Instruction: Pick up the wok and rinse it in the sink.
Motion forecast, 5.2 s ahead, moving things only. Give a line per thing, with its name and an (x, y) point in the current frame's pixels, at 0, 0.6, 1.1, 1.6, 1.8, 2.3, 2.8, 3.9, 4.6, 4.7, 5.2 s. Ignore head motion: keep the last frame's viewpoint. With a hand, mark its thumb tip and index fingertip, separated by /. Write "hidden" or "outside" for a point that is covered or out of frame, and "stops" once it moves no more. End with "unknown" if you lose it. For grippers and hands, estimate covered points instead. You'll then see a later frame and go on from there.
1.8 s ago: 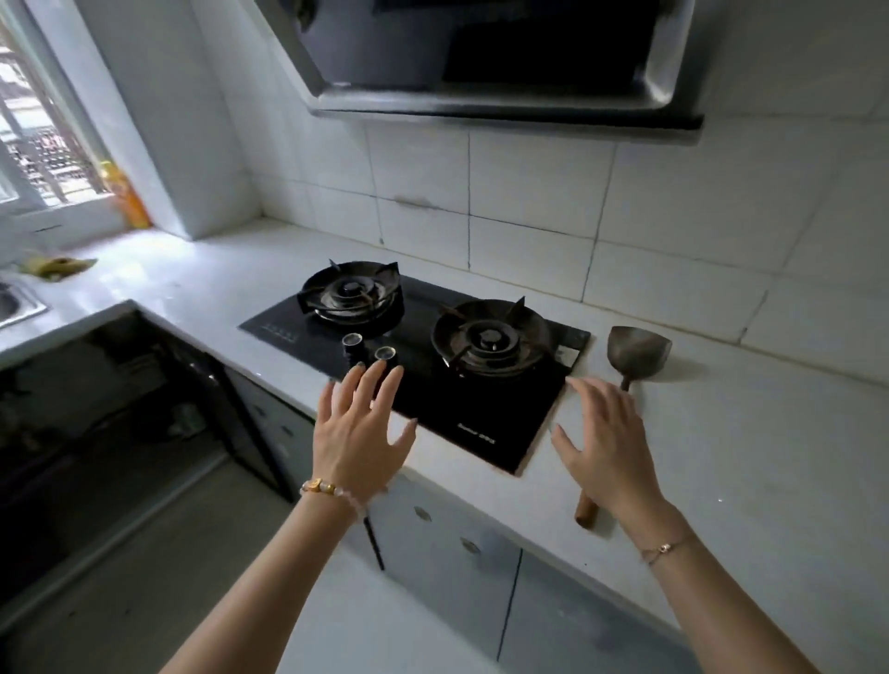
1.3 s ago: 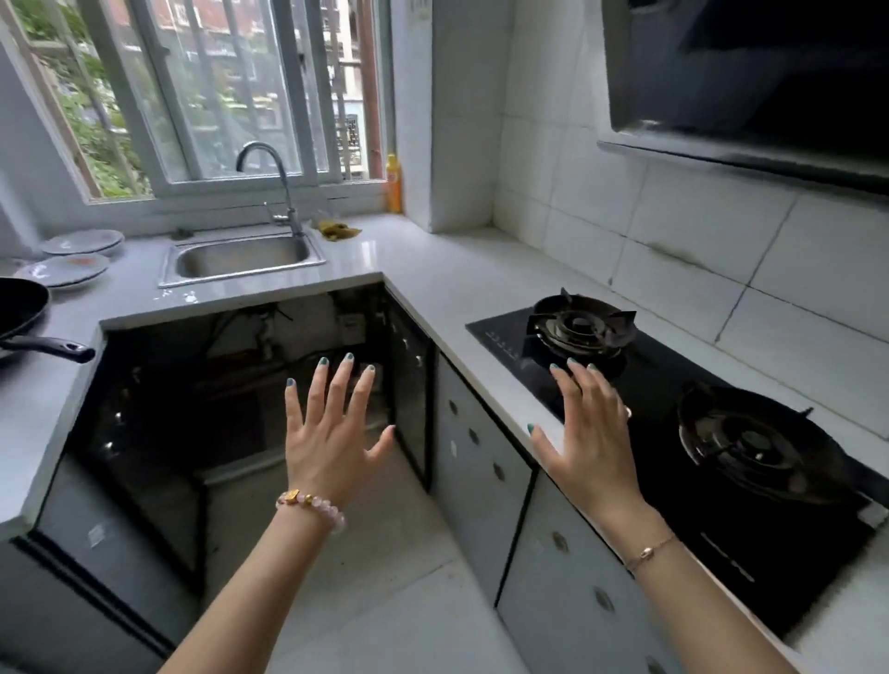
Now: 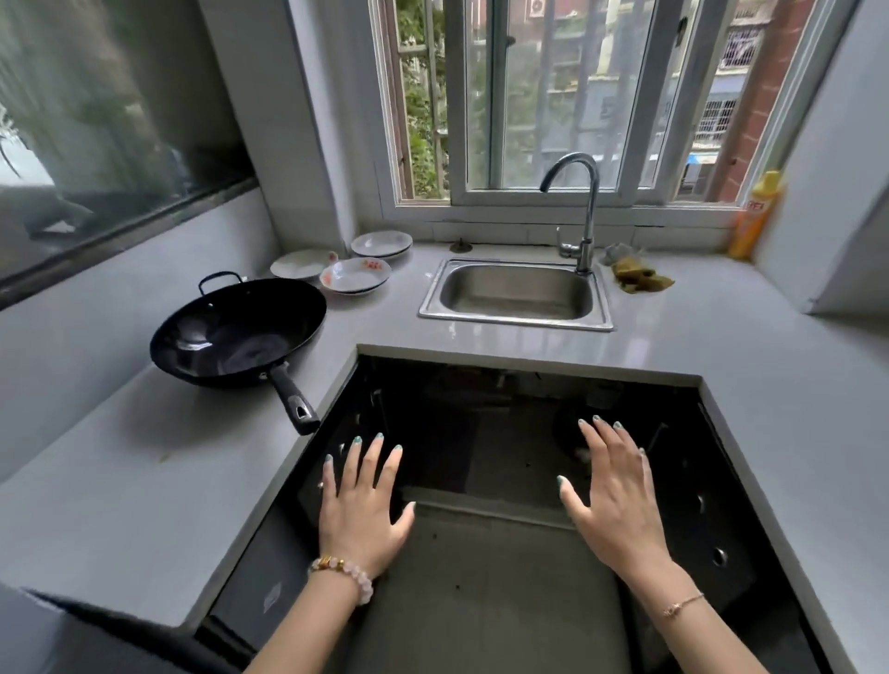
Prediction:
black wok with long handle: (239, 331) (239, 331) (239, 331) (239, 331) (239, 331) (243, 315) (267, 298) (492, 252) (504, 271) stops
left hand: (409, 521)/(390, 461) (399, 399)/(375, 357) (317, 375)/(289, 341) (267, 385)/(237, 371) (272, 390)/(289, 397) (305, 386)/(304, 394) (318, 365)/(317, 375) (488, 307)/(487, 316) (495, 318)/(495, 327) stops
right hand: (561, 480)/(583, 424) (509, 383)/(520, 339) (403, 340)/(405, 301) (296, 363)/(298, 349) (283, 364)/(274, 379) (252, 377)/(265, 371) (273, 362)/(292, 350) (468, 293)/(481, 289) (477, 305)/(491, 300) (476, 304)/(488, 299) (488, 302)/(481, 311)

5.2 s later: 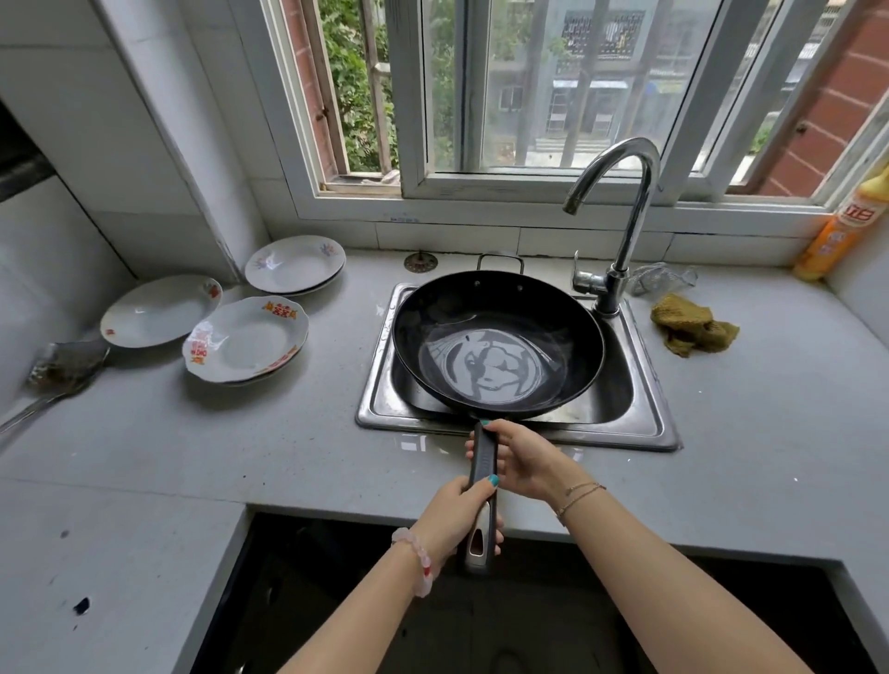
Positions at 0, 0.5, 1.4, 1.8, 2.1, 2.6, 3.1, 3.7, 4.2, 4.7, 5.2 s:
chrome faucet lever: (582, 279) (582, 279) (597, 258) (591, 258) (589, 260) (577, 262) stops
left hand: (494, 479)/(496, 486) (459, 435)/(459, 439) (476, 368)/(469, 346) (453, 403)/(463, 419) (492, 421)/(502, 445) (491, 418)/(502, 441) (489, 417)/(500, 442) (491, 450)/(499, 474) (489, 498)/(478, 501) (488, 505)/(476, 503) (503, 505)/(498, 504)
right hand: (479, 426)/(466, 438) (558, 376)/(545, 378) (584, 276)/(584, 271) (581, 278)/(575, 276) (583, 280)/(579, 279) (568, 282)/(556, 264) (572, 301)/(560, 290) (514, 428)/(502, 428) (460, 427)/(452, 434) (455, 427)/(457, 429) (461, 420)/(474, 428)

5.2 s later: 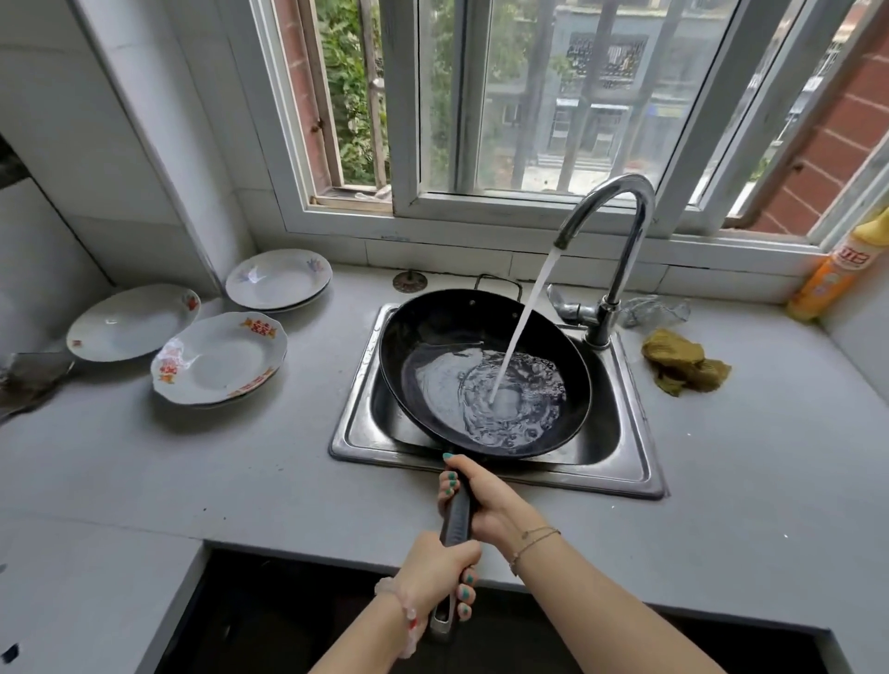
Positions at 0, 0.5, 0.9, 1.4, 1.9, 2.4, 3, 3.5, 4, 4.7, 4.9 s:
black wok with long handle: (485, 374) (483, 373) (480, 368) (499, 354) (469, 349) (460, 319) (462, 336) (470, 343) (462, 351) (422, 312) (408, 299)
left hand: (476, 559)/(471, 557) (467, 563)/(464, 557) (480, 584)/(472, 576) (495, 562)/(487, 559) (477, 570)/(470, 561) (472, 551)/(466, 537) (479, 559)/(469, 546) (479, 568)/(471, 548) (473, 569)/(466, 554) (411, 511)/(405, 505) (398, 499)/(384, 490)
right hand: (438, 459)/(451, 470) (430, 462)/(444, 473) (434, 481)/(459, 485) (452, 465)/(466, 466) (426, 455)/(447, 465) (423, 442)/(438, 446) (426, 449)/(454, 455) (428, 458)/(451, 464) (422, 457)/(450, 468) unknown

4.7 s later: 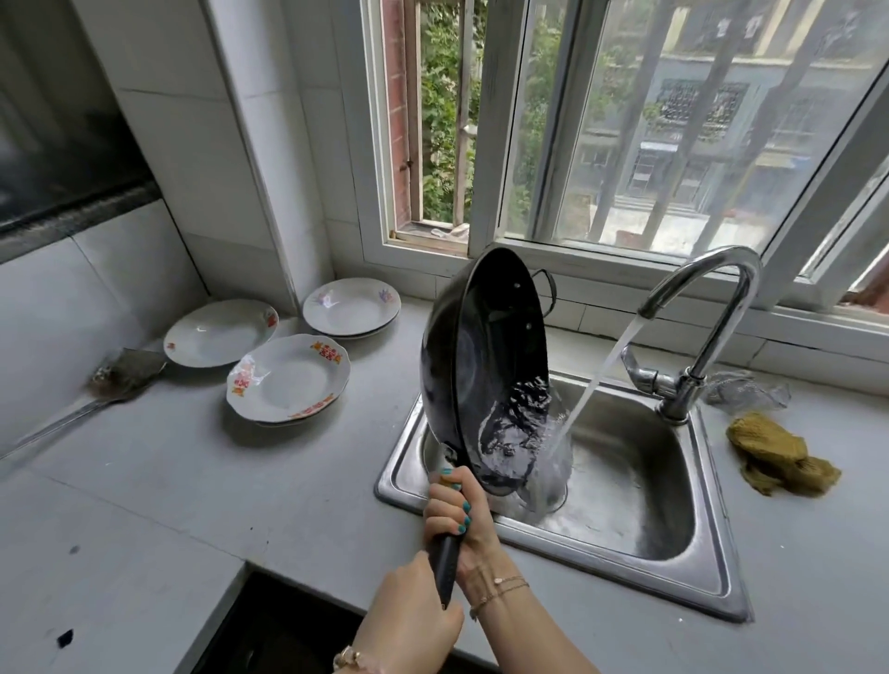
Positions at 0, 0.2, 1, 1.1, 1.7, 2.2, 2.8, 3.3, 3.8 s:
black wok with long handle: (489, 368) (476, 353) (460, 345) (455, 349) (454, 352) (537, 421) (563, 432) (560, 434) (545, 414)
left hand: (452, 585)/(446, 575) (440, 568)/(426, 554) (480, 593)/(465, 595) (481, 579)/(462, 588) (459, 599)/(449, 603) (463, 642)/(449, 636) (526, 651)/(517, 643) (527, 655)/(522, 662) (511, 613)/(509, 617)

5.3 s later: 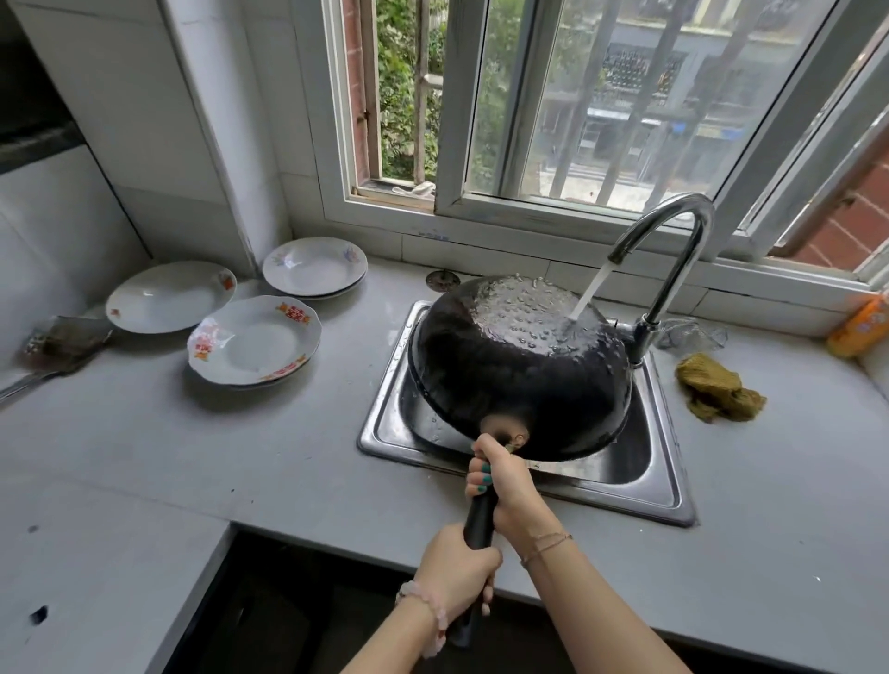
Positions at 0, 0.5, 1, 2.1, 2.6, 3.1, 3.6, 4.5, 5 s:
black wok with long handle: (521, 367) (474, 337) (495, 304) (538, 396) (529, 396) (523, 392) (536, 388) stops
chrome faucet lever: (620, 331) (620, 331) (620, 331) (620, 331) (620, 331) (620, 331) (602, 314) (598, 313) (612, 321)
left hand: (491, 562)/(490, 557) (438, 525)/(436, 525) (439, 504)/(438, 501) (482, 530)/(470, 527) (480, 487)/(490, 527) (496, 495)/(495, 517) (480, 466)/(500, 499) (493, 462)/(520, 495) (490, 465)/(520, 497)
right hand: (469, 448)/(483, 456) (429, 414)/(457, 437) (429, 400)/(448, 412) (460, 440)/(466, 450) (497, 470)/(481, 472) (611, 417)/(595, 406) (597, 330)/(588, 308) (598, 326)/(584, 300) (618, 319)/(609, 294)

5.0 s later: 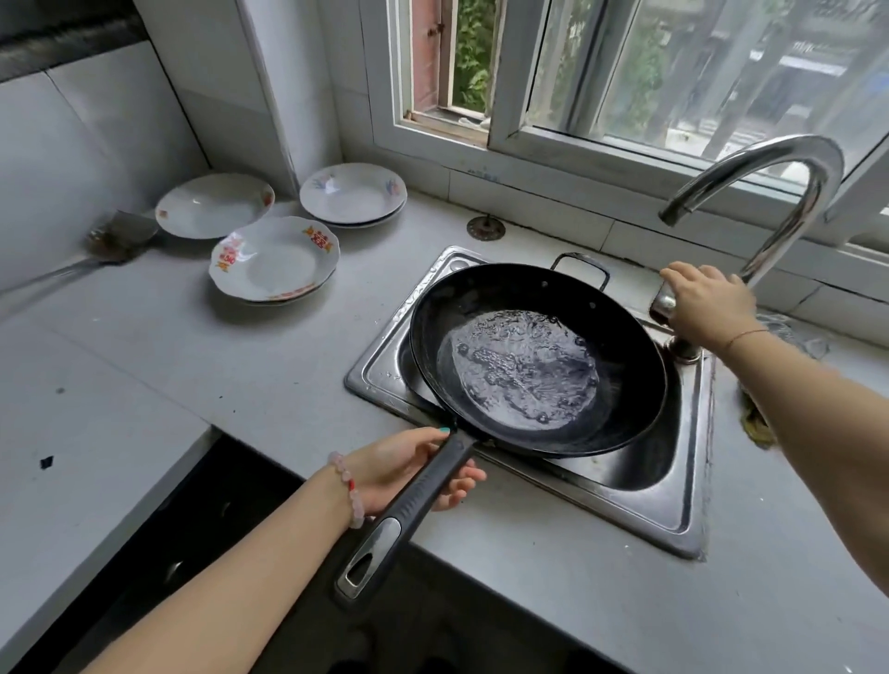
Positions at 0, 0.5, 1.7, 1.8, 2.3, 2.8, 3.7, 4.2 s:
black wok with long handle: (538, 360) (519, 365) (495, 355) (497, 355) (505, 349) (498, 349) (428, 246) (430, 212)
left hand: (456, 432)/(481, 474) (462, 449)/(481, 490) (447, 461)/(428, 509) (443, 459)/(427, 505) (447, 495)/(438, 545) (449, 491)/(446, 539) (340, 420)/(334, 416) (326, 404)/(319, 391)
right hand: (671, 300)/(669, 267) (603, 394)/(609, 352) (441, 420)/(436, 425) (440, 421)/(435, 424) (443, 434)/(444, 451) (442, 430)/(443, 443) (341, 355)/(364, 372) (305, 334)/(354, 348)

